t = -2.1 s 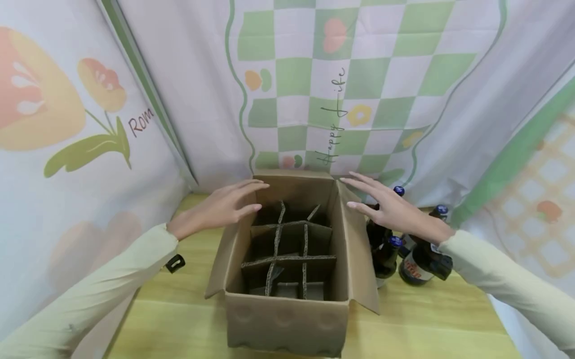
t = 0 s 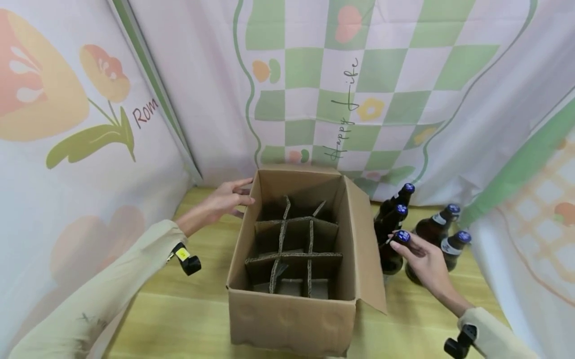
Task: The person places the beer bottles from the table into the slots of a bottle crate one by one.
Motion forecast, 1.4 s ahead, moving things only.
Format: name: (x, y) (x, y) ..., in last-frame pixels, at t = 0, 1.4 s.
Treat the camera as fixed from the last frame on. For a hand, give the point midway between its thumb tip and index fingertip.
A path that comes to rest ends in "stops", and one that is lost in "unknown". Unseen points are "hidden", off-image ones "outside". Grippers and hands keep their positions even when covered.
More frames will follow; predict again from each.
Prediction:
brown beer bottle with blue cap: (391, 257) (407, 208)
right hand: (406, 239) (443, 164)

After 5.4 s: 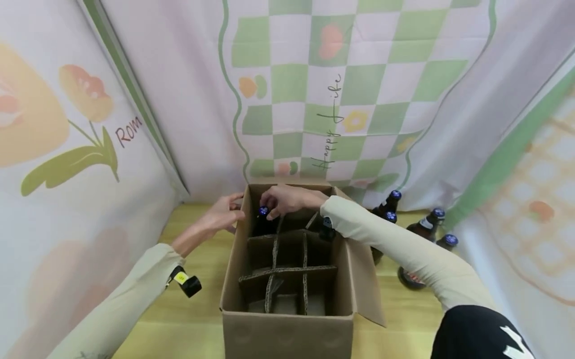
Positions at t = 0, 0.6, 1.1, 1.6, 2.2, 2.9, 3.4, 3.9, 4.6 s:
brown beer bottle with blue cap: (380, 241) (380, 241) (380, 241) (380, 241) (380, 241) (376, 235) (377, 234) (378, 230) (383, 228)
right hand: (278, 213) (302, 195) (335, 183) (362, 192) (388, 215) (394, 215) (395, 212) (399, 203) (409, 191)

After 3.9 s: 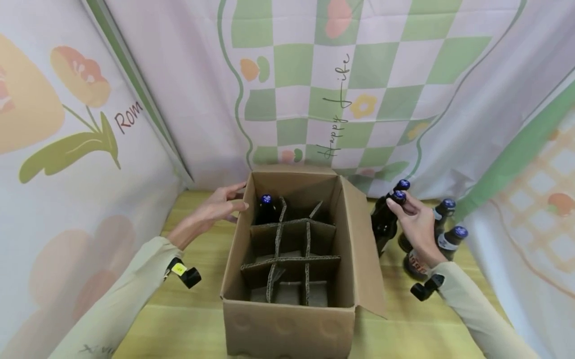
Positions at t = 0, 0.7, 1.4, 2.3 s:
brown beer bottle with blue cap: (385, 223) (390, 222) (400, 206) (399, 160)
right hand: (408, 195) (419, 182) (434, 162) (436, 110)

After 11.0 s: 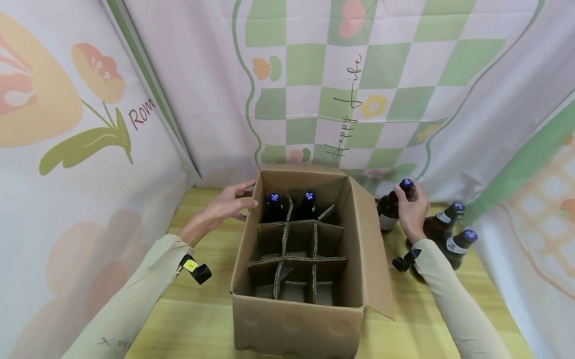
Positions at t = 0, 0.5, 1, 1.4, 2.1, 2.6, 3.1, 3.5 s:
brown beer bottle with blue cap: (390, 208) (391, 208) (394, 203) (402, 200) (414, 182) (398, 171) (379, 176) (360, 177)
right hand: (411, 183) (413, 179) (420, 169) (427, 160) (443, 143) (432, 130) (416, 126) (393, 125)

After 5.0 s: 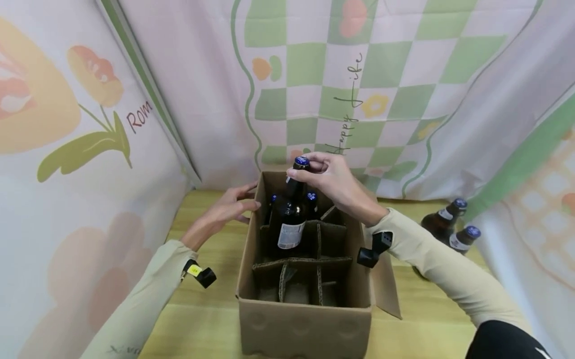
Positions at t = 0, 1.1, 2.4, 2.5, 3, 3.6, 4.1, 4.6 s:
brown beer bottle with blue cap: (290, 211) (274, 226) (271, 245) (271, 246) stops
right hand: (303, 170) (278, 192) (277, 234) (278, 235) (280, 240) (281, 235) (289, 231) (296, 219)

